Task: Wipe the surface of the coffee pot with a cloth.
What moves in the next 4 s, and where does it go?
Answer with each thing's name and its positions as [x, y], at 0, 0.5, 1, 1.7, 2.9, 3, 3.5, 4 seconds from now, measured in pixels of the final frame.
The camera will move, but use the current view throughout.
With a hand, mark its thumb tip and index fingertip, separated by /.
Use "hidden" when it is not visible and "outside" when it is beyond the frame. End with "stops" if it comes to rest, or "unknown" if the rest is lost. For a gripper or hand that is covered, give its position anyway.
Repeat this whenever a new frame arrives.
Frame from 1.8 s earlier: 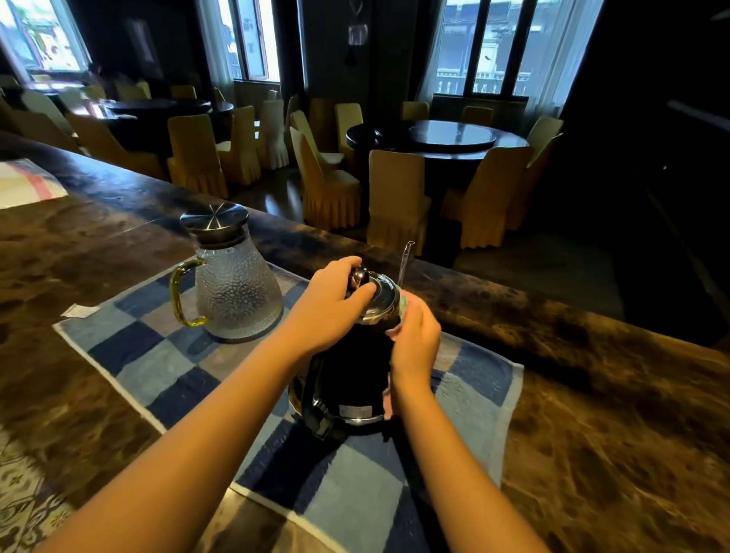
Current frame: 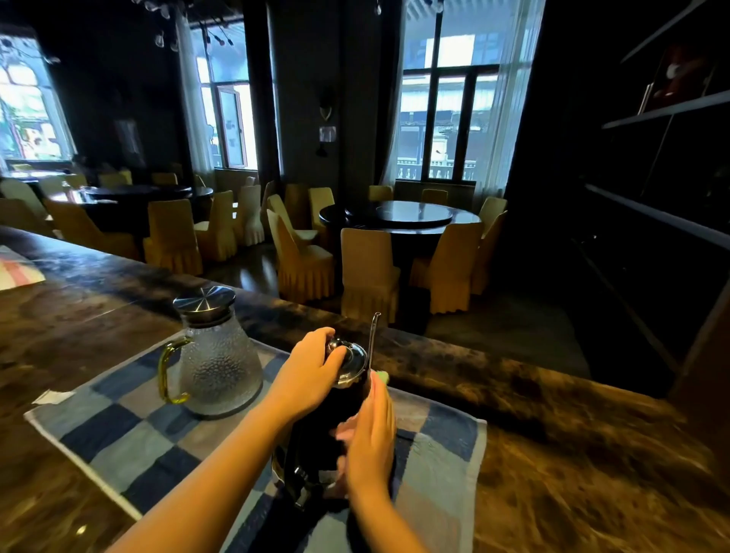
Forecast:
pink and green cleaning cloth: [348, 433] [353, 425] [358, 417] [349, 438] [394, 470] [404, 452] [257, 427] [197, 445]
left hand: [343, 343]/[333, 324] [340, 340]/[333, 321] [350, 352]/[335, 323] [343, 348]/[334, 321] [344, 344]/[332, 323] [331, 332]/[327, 316] [218, 384]/[257, 361] [212, 396]/[234, 393]

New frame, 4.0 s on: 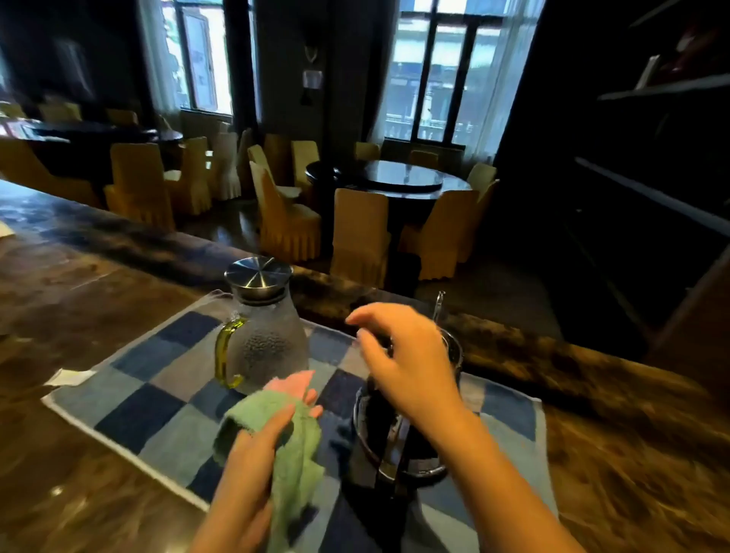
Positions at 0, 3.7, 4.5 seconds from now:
pink and green cleaning cloth: [283, 439] [377, 406] [382, 361]
left hand: [295, 386]/[310, 380] [370, 389]/[366, 358] [392, 323]/[415, 341]
right hand: [363, 331]/[347, 320] [382, 343]/[398, 313] [386, 366]/[400, 318]

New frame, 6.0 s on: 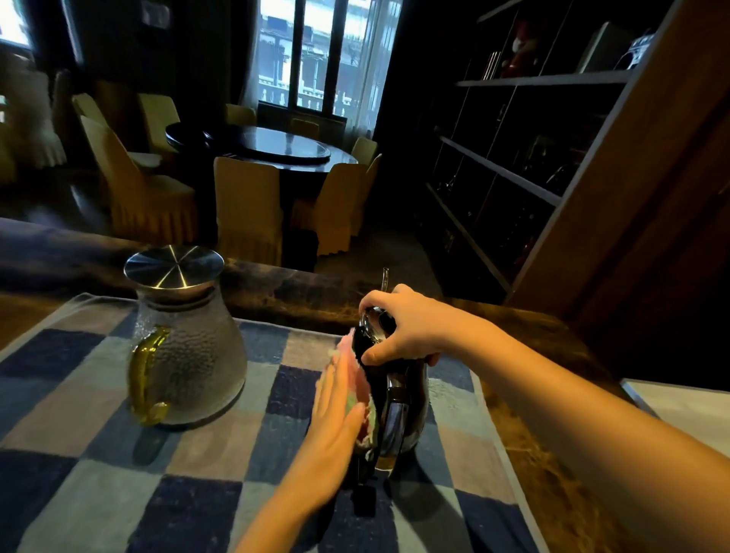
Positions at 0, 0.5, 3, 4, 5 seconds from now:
pink and green cleaning cloth: [355, 388] [344, 417] [335, 416] [353, 381] [341, 383]
left hand: [368, 400]/[350, 345] [352, 437]/[338, 375] [347, 355]/[354, 348] [365, 311]/[388, 320] [368, 338]/[376, 343]
right hand: [358, 357]/[358, 308] [358, 353]/[360, 304] [368, 371]/[358, 309] [374, 368]/[372, 270] [366, 368]/[371, 269]

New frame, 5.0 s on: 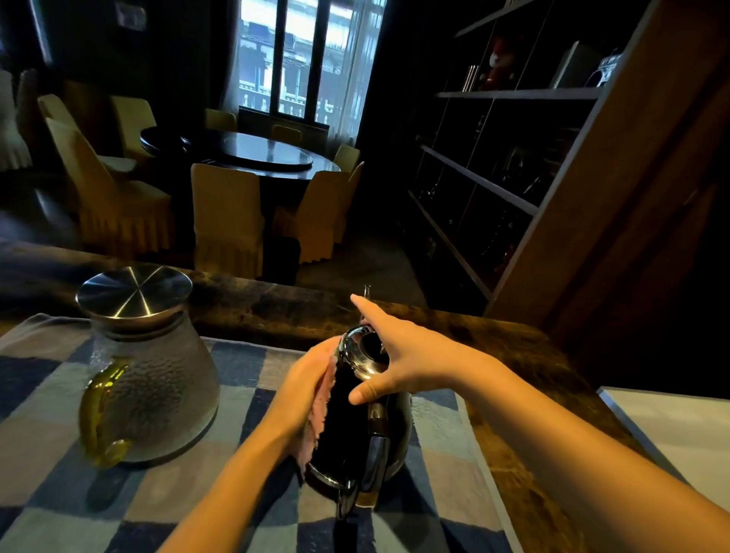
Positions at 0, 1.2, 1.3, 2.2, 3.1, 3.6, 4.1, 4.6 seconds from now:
pink and green cleaning cloth: [319, 410] [297, 404] [292, 420] [331, 460] [336, 368] [295, 467] [330, 457] [395, 427]
left hand: [349, 361]/[357, 366] [342, 346]/[355, 361] [337, 362]/[347, 373] [354, 445]/[357, 437] [339, 366]/[334, 329] [324, 367]/[337, 373] [307, 401]/[320, 390] [412, 401]/[415, 402]
right hand: [346, 396]/[351, 289] [338, 395]/[343, 321] [339, 394]/[342, 323] [338, 386]/[343, 327] [337, 380]/[339, 325] [341, 347]/[338, 329] [346, 364]/[348, 334] [350, 340]/[353, 337]

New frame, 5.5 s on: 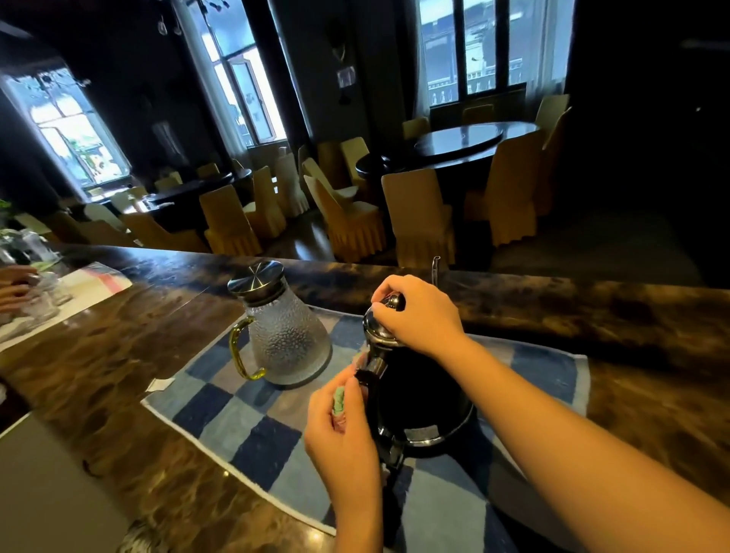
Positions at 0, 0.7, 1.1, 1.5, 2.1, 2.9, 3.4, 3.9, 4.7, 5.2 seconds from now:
pink and green cleaning cloth: [339, 408] [345, 380] [374, 400] [383, 397] [389, 386] [362, 382] [384, 394] [391, 389] [383, 426] [389, 408]
left hand: [352, 376]/[357, 362] [359, 358]/[370, 363] [363, 386]/[360, 353] [357, 383]/[376, 387] [353, 356]/[366, 353] [377, 373]/[364, 347] [368, 357]/[391, 369] [367, 358]/[382, 382] [338, 381]/[370, 375] [338, 361]/[370, 374]

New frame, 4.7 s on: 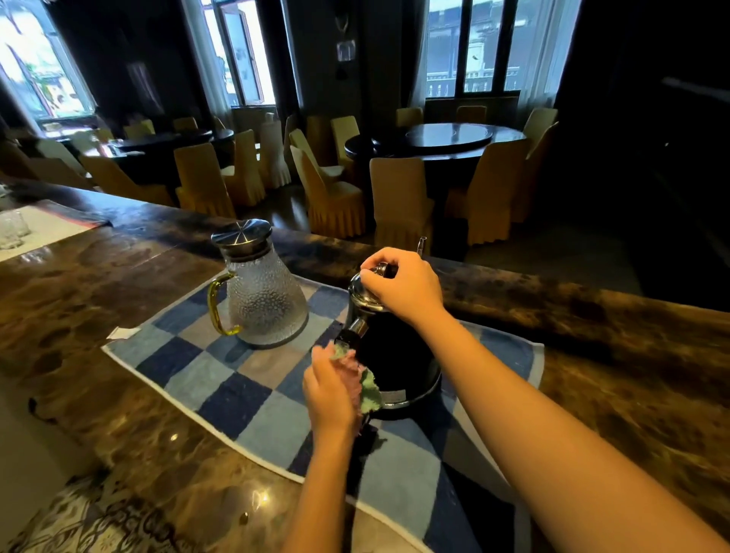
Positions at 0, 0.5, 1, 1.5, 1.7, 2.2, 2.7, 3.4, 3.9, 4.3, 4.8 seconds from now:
pink and green cleaning cloth: [357, 385] [365, 369] [362, 372] [365, 364] [366, 371] [367, 365] [363, 373] [370, 388] [370, 375] [366, 380] [331, 428]
left hand: [318, 339]/[349, 338] [321, 320]/[350, 337] [327, 326]/[352, 349] [332, 315]/[338, 330] [334, 332]/[353, 367] [344, 326]/[353, 357] [344, 338]/[350, 362] [318, 340]/[345, 376] [327, 333]/[348, 367] [315, 330]/[346, 353] [278, 360]/[306, 393]

